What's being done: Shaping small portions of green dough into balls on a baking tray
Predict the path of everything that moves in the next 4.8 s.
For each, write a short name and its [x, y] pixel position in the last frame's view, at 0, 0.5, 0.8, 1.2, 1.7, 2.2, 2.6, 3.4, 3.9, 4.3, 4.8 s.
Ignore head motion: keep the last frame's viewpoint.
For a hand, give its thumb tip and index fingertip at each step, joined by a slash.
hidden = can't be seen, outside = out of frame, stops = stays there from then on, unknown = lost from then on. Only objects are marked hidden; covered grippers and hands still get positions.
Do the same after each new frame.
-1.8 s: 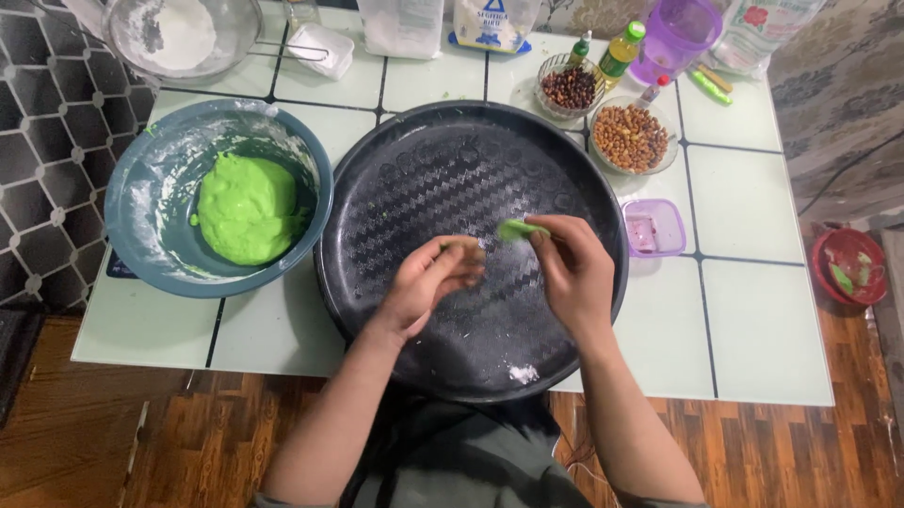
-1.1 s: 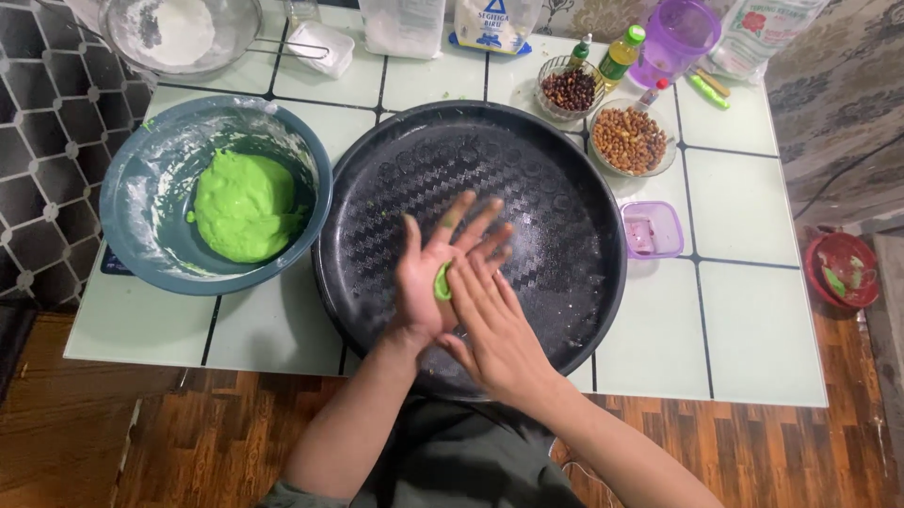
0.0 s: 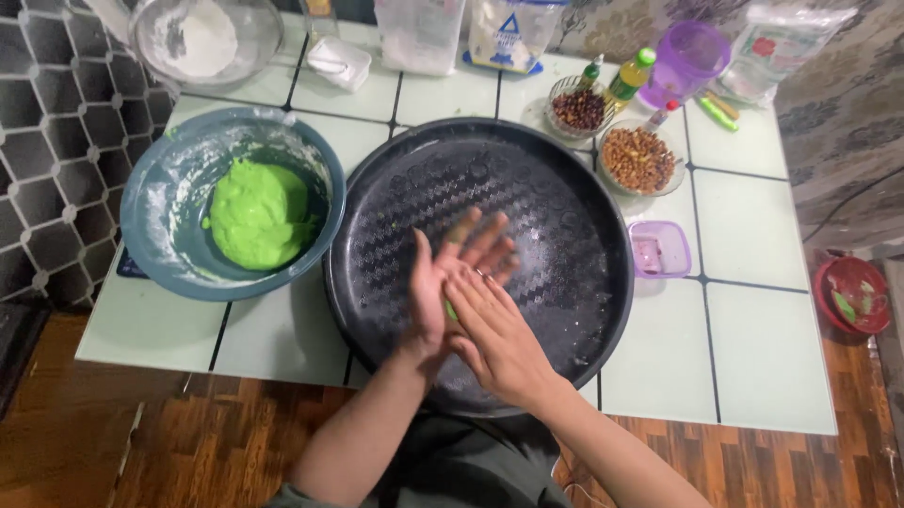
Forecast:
left hand: [412, 231]/[477, 208] [443, 253]/[496, 231] [435, 247]/[490, 221] [410, 240]/[471, 213] [449, 248]/[492, 225] [475, 268]/[501, 244] [450, 260]/[501, 240] [475, 250]/[526, 252] [446, 231]/[521, 223] [439, 215]/[519, 200] [416, 232]/[490, 209]
right hand: [448, 340]/[443, 288] [457, 310]/[450, 259] [457, 320]/[450, 261] [452, 327]/[451, 272] [494, 288]/[504, 233] [487, 324]/[476, 276] [439, 352]/[431, 301] [472, 292]/[464, 246] [438, 341]/[416, 309] [427, 330]/[412, 288] [430, 333]/[424, 287]

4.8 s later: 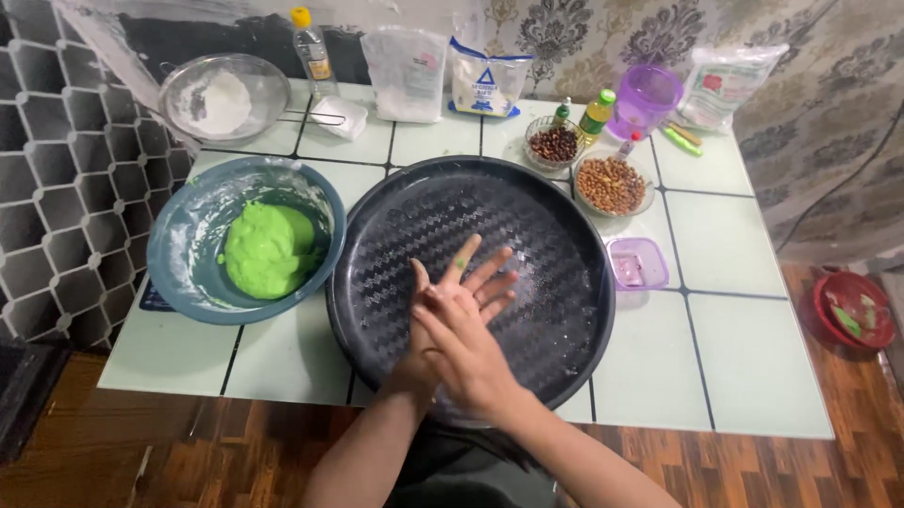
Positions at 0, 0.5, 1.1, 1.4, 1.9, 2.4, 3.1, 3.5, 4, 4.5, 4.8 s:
left hand: [411, 256]/[477, 235] [428, 262]/[476, 242] [456, 286]/[503, 279] [423, 271]/[482, 262] [434, 274]/[486, 258] [461, 286]/[501, 269] [427, 272]/[488, 259] [438, 259]/[502, 247] [435, 270]/[480, 258] [484, 288]/[496, 276] [496, 304]/[493, 278]
right hand: [426, 344]/[419, 301] [465, 332]/[452, 283] [484, 320]/[476, 279] [446, 348]/[438, 300] [472, 329]/[457, 289] [475, 319]/[465, 280] [442, 366]/[425, 330] [439, 358]/[429, 324] [461, 319]/[448, 288] [481, 306]/[488, 272] [493, 308]/[497, 290]

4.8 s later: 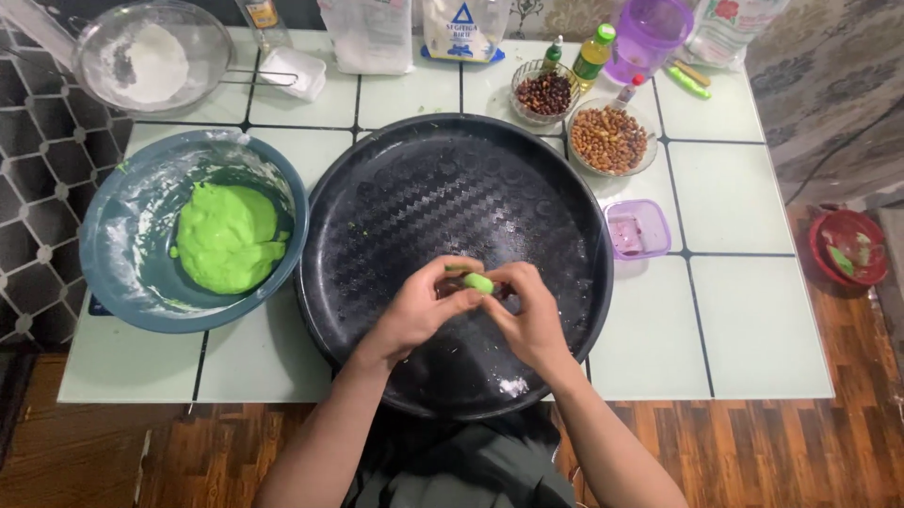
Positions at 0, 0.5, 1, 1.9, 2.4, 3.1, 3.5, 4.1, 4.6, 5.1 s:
small piece of green dough: [477, 282] [478, 288] [473, 304] [461, 252] [464, 252] [466, 261] [463, 267] [466, 238] [467, 253] [473, 251]
left hand: [482, 295]/[478, 262] [471, 276]/[479, 277] [469, 302]/[471, 302] [446, 300]/[430, 254] [430, 258]/[426, 256] [437, 226]/[436, 203] stops
right hand: [480, 296]/[484, 276] [484, 295]/[487, 272] [485, 307]/[479, 292] [459, 267]/[467, 226] [454, 305]/[460, 256] [462, 303]/[464, 261] [464, 270]/[463, 254] [456, 280]/[459, 245] [482, 253]/[472, 246] [476, 245]/[477, 235]

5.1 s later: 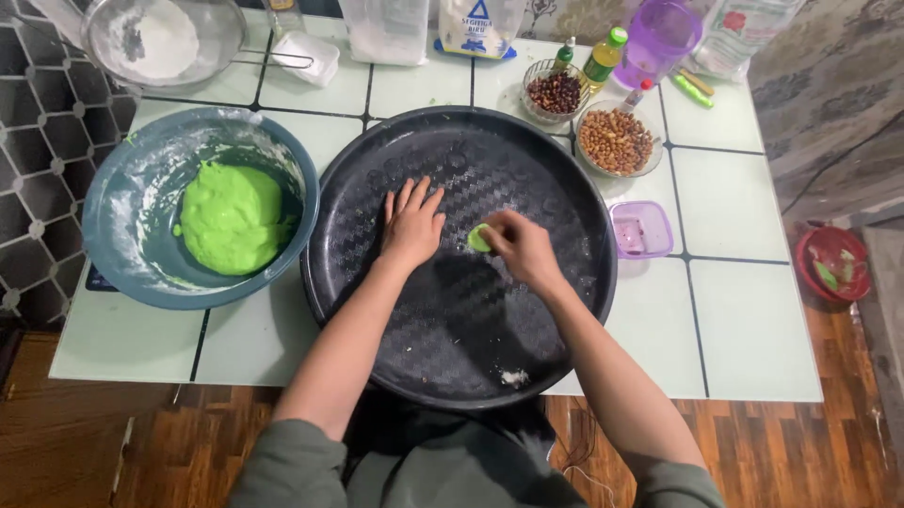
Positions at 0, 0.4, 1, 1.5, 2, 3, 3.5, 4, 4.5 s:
small piece of green dough: [479, 238] [486, 240] [499, 254] [471, 257] [468, 260] [484, 268] [485, 285] [489, 287] [467, 272]
left hand: [440, 216]/[440, 193] [489, 239]/[485, 223] [469, 264]/[473, 254] [467, 252]/[480, 238] [481, 268]/[478, 247] [482, 277]/[477, 259] [486, 276]/[481, 266] [481, 270]/[480, 266] [432, 240]/[488, 240]
right hand: [483, 233]/[483, 223] [491, 250]/[490, 225] [529, 246]/[524, 226] [502, 295]/[483, 264] [490, 263]/[489, 249] [498, 262]/[492, 244] [490, 274]/[486, 266] [505, 265]/[497, 260] [455, 326]/[451, 289]

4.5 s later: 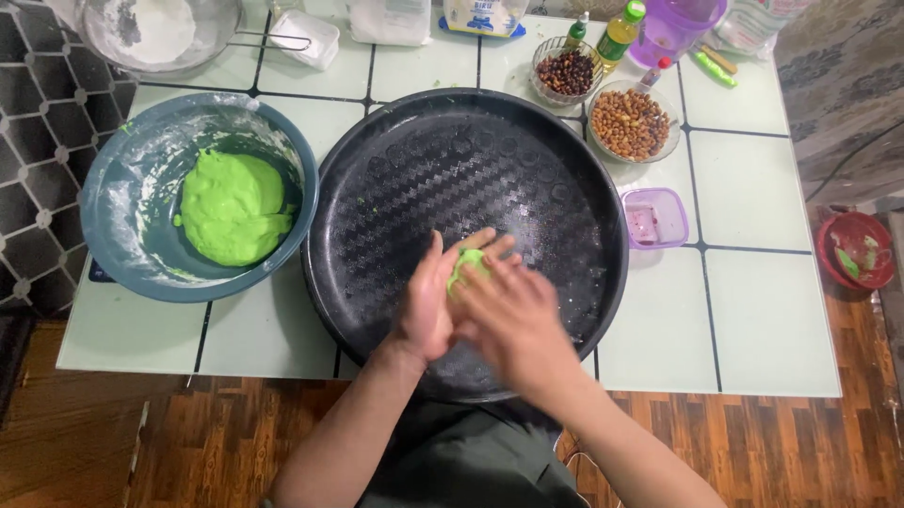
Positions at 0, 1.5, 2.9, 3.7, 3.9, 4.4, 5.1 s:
small piece of green dough: [468, 265] [501, 278] [483, 272] [489, 283] [486, 276] [487, 265] [480, 272]
left hand: [432, 232]/[490, 230] [483, 272]/[490, 257] [470, 256]/[500, 240] [485, 262]/[489, 268] [465, 256]/[475, 262] [466, 260]/[473, 247] [458, 276]/[460, 252]
right hand: [455, 322]/[451, 284] [517, 265]/[508, 260] [499, 271]/[511, 225] [498, 270]/[490, 259] [513, 250]/[506, 252] [517, 240]/[512, 234] [510, 260]/[499, 247]

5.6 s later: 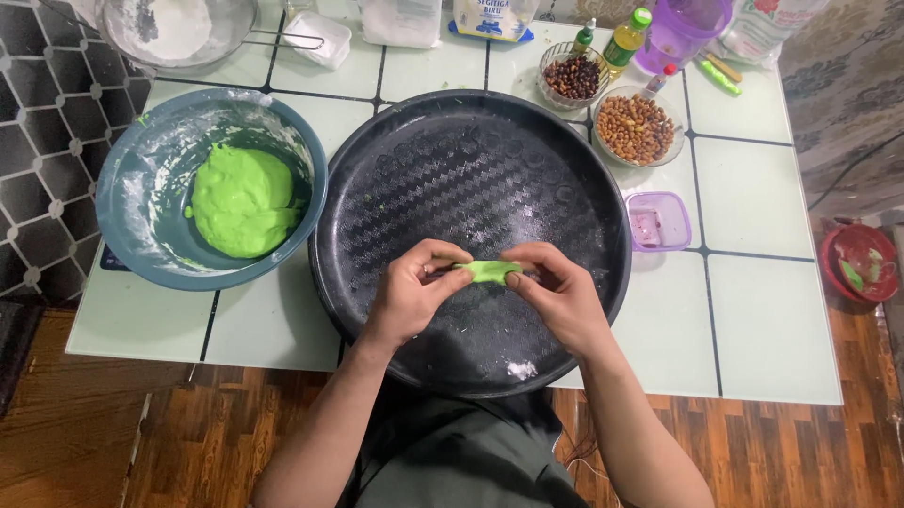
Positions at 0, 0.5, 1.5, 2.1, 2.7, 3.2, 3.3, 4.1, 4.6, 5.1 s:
small piece of green dough: [489, 271] [493, 282] [488, 250] [505, 280] hidden hidden hidden hidden hidden hidden
left hand: [468, 274]/[467, 255] [490, 290]/[495, 263] [467, 261]/[477, 230] [507, 290]/[507, 260] [470, 233]/[497, 222] [465, 250]/[489, 205] [406, 225]/[471, 188] [410, 217]/[478, 197] [397, 211]/[472, 182] [452, 232]/[475, 188]
right hand: [506, 277]/[504, 254] [505, 287]/[489, 268] [493, 273]/[488, 269] [513, 256]/[533, 259] [458, 307]/[460, 274] [407, 335]/[427, 253] [416, 363]/[428, 284] [403, 335]/[409, 271] [421, 317]/[427, 250] [422, 300]/[428, 230]

